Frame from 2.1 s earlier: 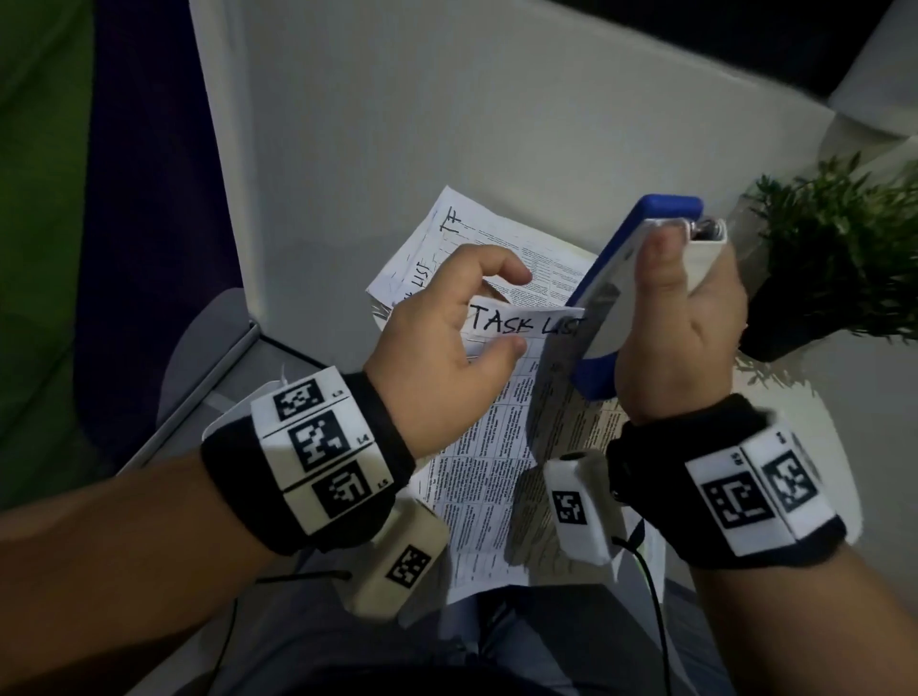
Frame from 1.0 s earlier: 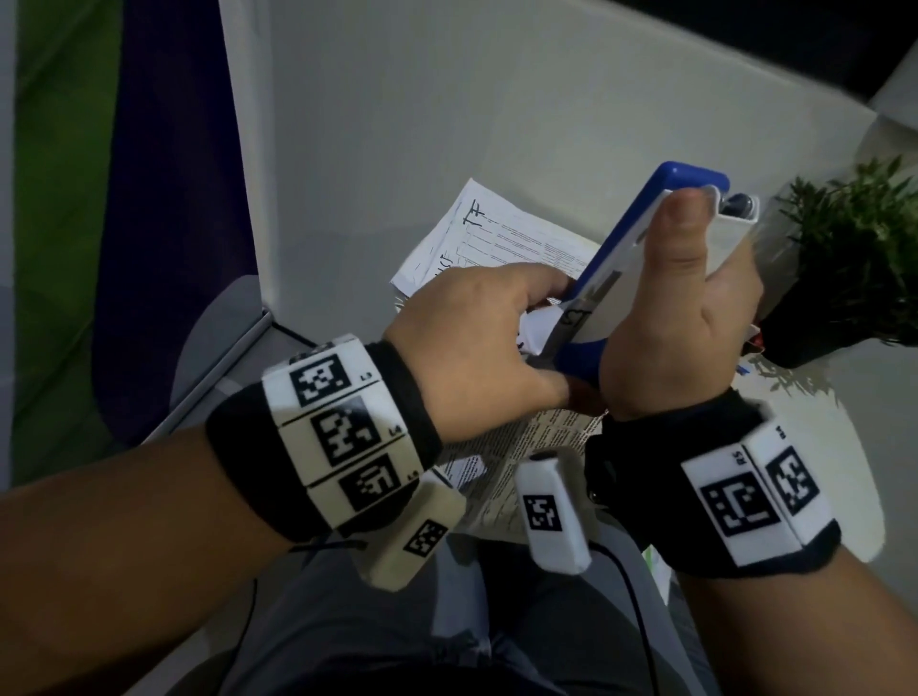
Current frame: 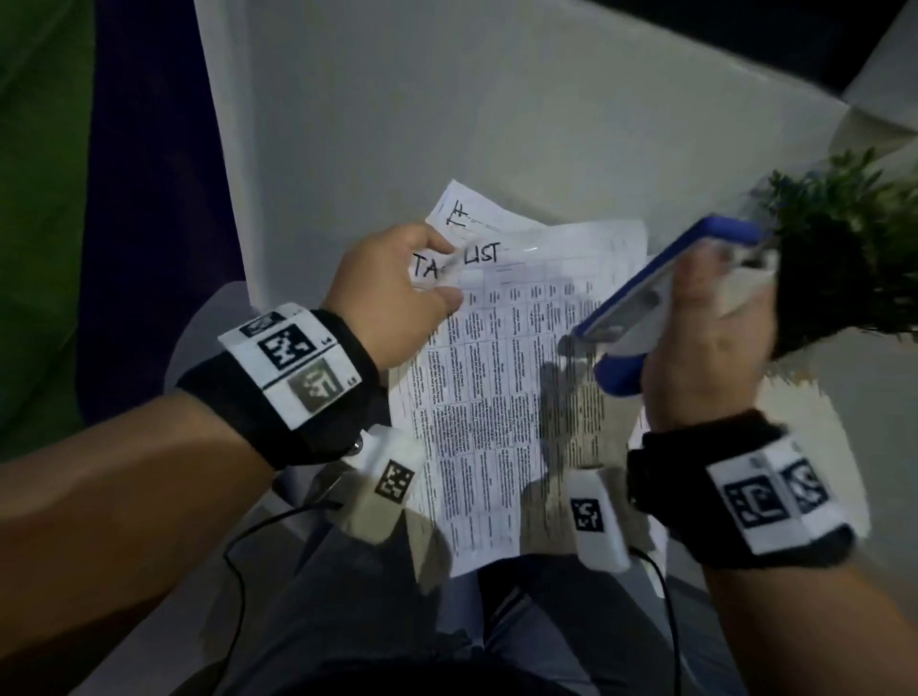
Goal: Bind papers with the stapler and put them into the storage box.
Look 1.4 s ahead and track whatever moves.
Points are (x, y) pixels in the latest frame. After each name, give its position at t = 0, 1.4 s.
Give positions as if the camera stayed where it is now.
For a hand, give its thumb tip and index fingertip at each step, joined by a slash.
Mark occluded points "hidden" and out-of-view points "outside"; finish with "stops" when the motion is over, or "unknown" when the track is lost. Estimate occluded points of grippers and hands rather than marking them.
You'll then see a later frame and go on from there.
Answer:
blue and white stapler: (660, 301) (618, 269)
printed 'Task List' paper set: (514, 395) (502, 437)
left hand: (461, 288)/(457, 254) (536, 331)/(521, 317)
right hand: (705, 234)/(694, 243) (659, 186)/(636, 211)

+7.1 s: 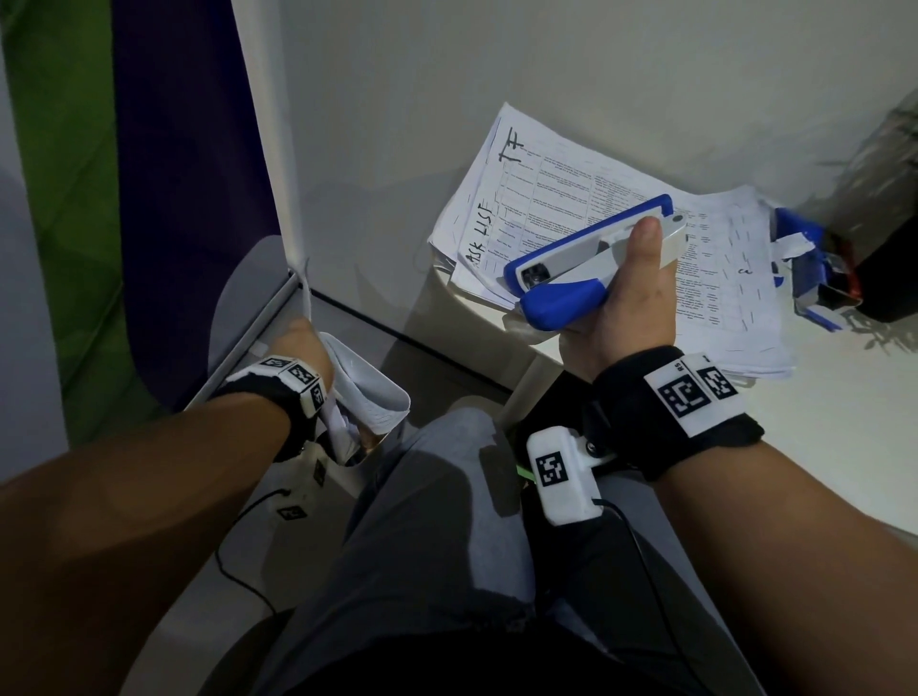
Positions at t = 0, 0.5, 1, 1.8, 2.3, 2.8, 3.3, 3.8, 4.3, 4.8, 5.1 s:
blue and white stapler: hidden hidden (590, 264) (704, 328) (705, 328) (757, 336) outside outside outside (818, 191) (795, 211)
printed 'Task List' paper set: (595, 215) (595, 215) (595, 215) (595, 215) (611, 243) (658, 153) (607, 341) (606, 415) (601, 412) (578, 424) (568, 429)
left hand: (307, 353)/(295, 339) (348, 412)/(333, 400) (360, 238)/(362, 217) (511, 273)/(465, 230) (495, 244)/(479, 229) (509, 132)/(524, 110) (559, 108)/(589, 100) (640, 211)/(647, 217) (613, 242)/(629, 221) (732, 353)/(677, 313) (717, 340)/(647, 317)

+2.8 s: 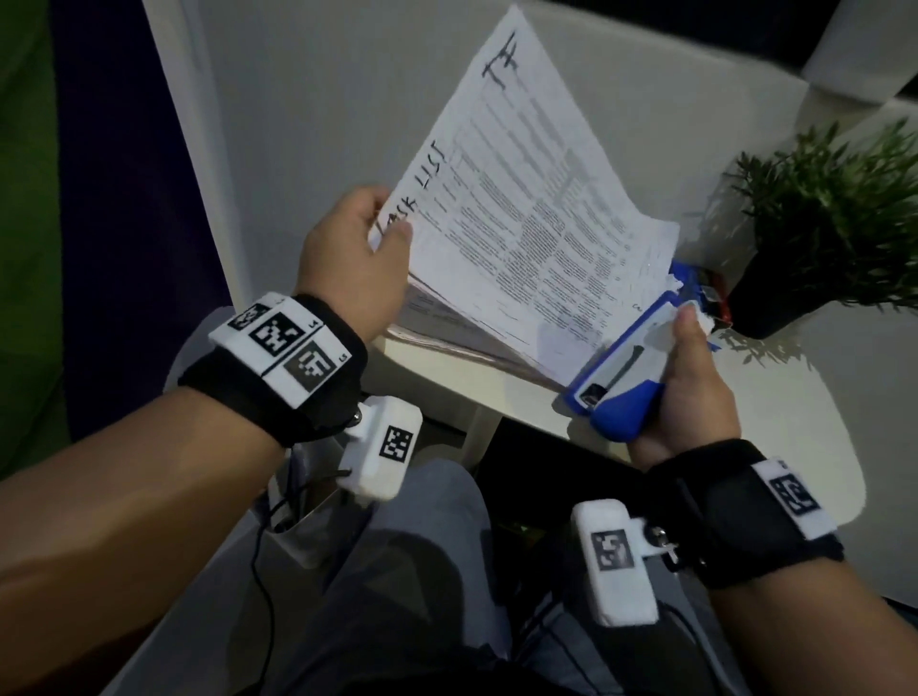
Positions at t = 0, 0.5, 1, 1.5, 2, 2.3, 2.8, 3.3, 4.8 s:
blue and white stapler: (634, 362) (778, 224) (714, 240) (692, 252) (602, 254) (590, 269) (607, 272) (715, 251) (571, 365)
printed 'Task List' paper set: (528, 222) (506, 378) (514, 443) (512, 441) (488, 453) (485, 460) (484, 451) (487, 445) (455, 471)
left hand: (401, 216)/(411, 198) (431, 199)/(450, 193) (502, 272)/(513, 275) (489, 297)/(502, 279) (579, 378)/(535, 350) (574, 368)/(521, 355) (514, 334)/(525, 316) (487, 318)/(496, 304) (504, 261)/(503, 272)
right hand: (683, 306)/(637, 298) (913, 132)/(842, 128) (804, 170)/(751, 179) (743, 175)/(712, 201) (638, 202)/(608, 220) (630, 213)/(597, 238) (668, 211)/(620, 230) (824, 196)/(755, 187) (637, 299)/(592, 307)

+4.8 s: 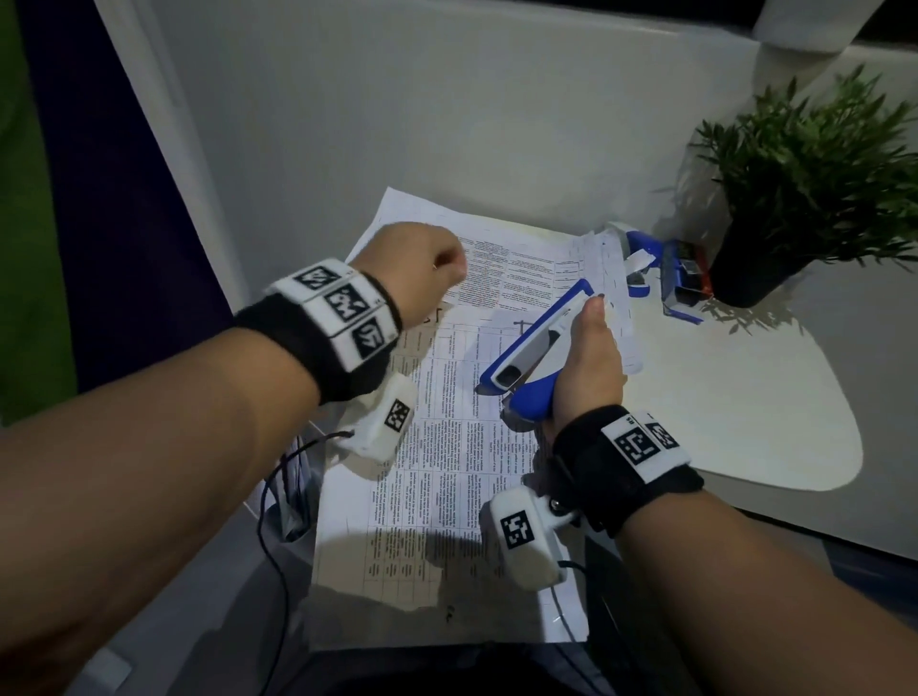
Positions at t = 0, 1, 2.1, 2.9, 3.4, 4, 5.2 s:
blue and white stapler: (542, 352) (551, 352) (546, 250) (477, 261) (483, 280) (547, 340) (587, 345)
printed 'Task List' paper set: (448, 466) (448, 466) (456, 474) (437, 478) (431, 475) (454, 461) (493, 415)
left hand: (462, 256)/(463, 267) (268, 366)/(264, 341) (440, 318)/(439, 324) (493, 367)/(443, 339) (462, 354)/(453, 329) (423, 353)/(427, 376) (450, 349)/(425, 376)
right hand: (592, 279)/(562, 293) (596, 287)/(564, 302) (568, 209)/(574, 187) (493, 210)/(488, 233) (497, 212)/(494, 225) (564, 277)/(558, 276) (639, 303)/(605, 256)

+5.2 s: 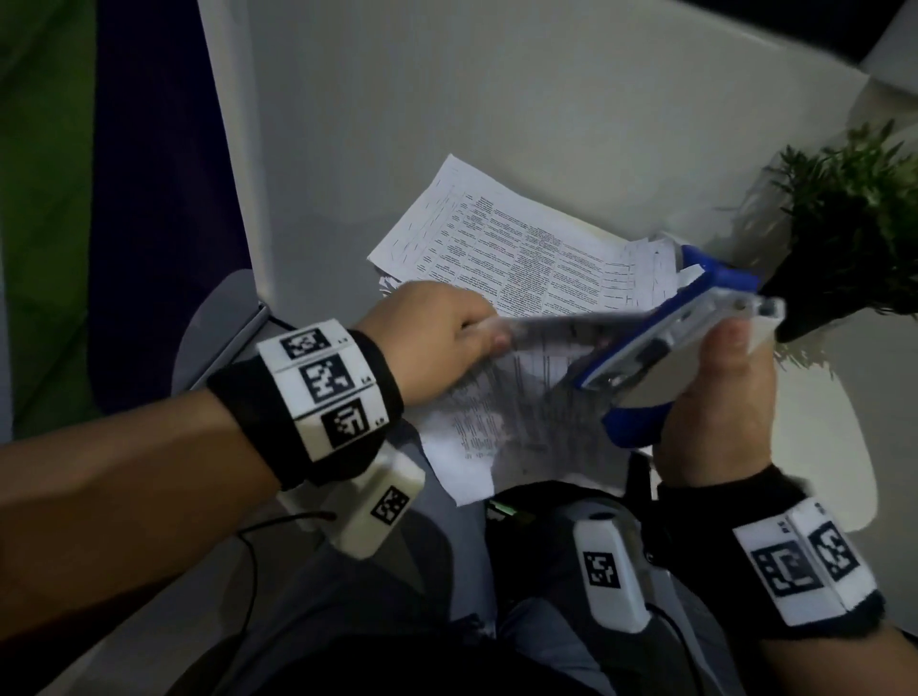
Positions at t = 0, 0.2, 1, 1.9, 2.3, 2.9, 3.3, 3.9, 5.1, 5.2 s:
blue and white stapler: (671, 349) (730, 249) (543, 243) (558, 259) (621, 311) (688, 368) (671, 373) (555, 243) (521, 248) (518, 250)
printed 'Task List' paper set: (524, 402) (531, 423) (492, 448) (490, 456) (510, 433) (591, 411) (553, 439) (525, 450) (499, 453) (499, 453)
left hand: (509, 328)/(477, 351) (520, 307)/(471, 328) (529, 334)/(503, 327) (522, 351)/(509, 326) (482, 310)/(479, 300) (549, 474)/(533, 477) (554, 403)/(592, 362) (521, 331)/(524, 319) (558, 349)/(523, 335) (551, 349)/(518, 335)
right hand: (762, 315)/(699, 262) outside (554, 169)/(549, 202) (581, 195)/(568, 216) unknown

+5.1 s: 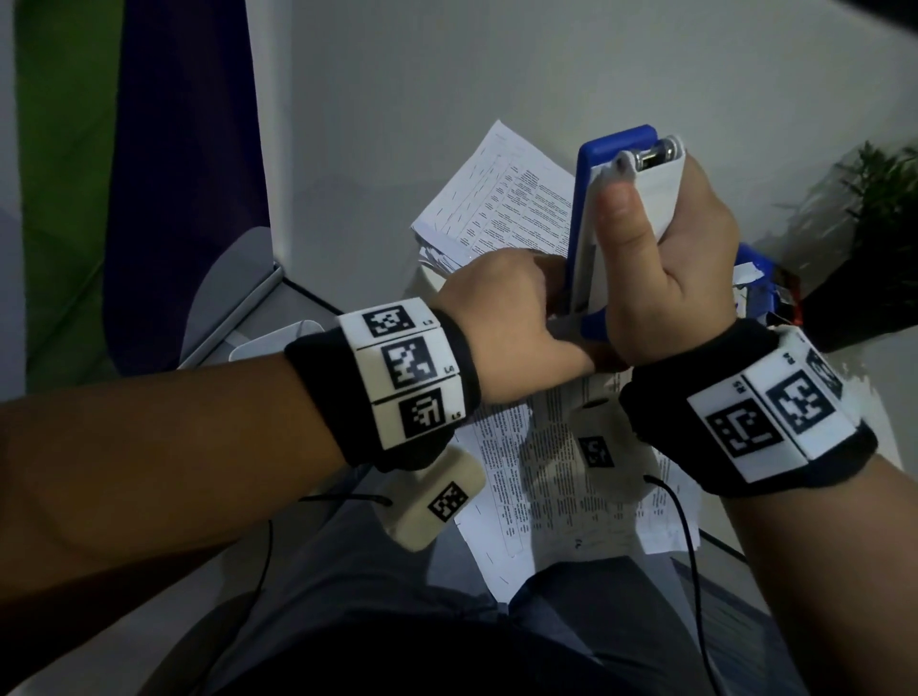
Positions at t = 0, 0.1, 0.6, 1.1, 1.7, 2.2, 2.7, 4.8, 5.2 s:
blue and white stapler: (605, 227) (602, 229) (793, 225) (712, 369) (696, 357) (613, 307) (544, 266) (535, 269) (536, 269)
printed 'Task List' paper set: (545, 445) (545, 444) (573, 424) (585, 430) (585, 417) (376, 286) (210, 182) (310, 345) (316, 375)
left hand: (625, 341)/(578, 322) (616, 341)/(574, 322) (543, 322)/(535, 297) (556, 379)/(570, 392) (580, 349)/(564, 360) unknown
right hand: (621, 170)/(619, 192) (622, 175)/(618, 198) (880, 176)/(755, 188) (798, 329)/(752, 303) (772, 323)/(740, 292) unknown

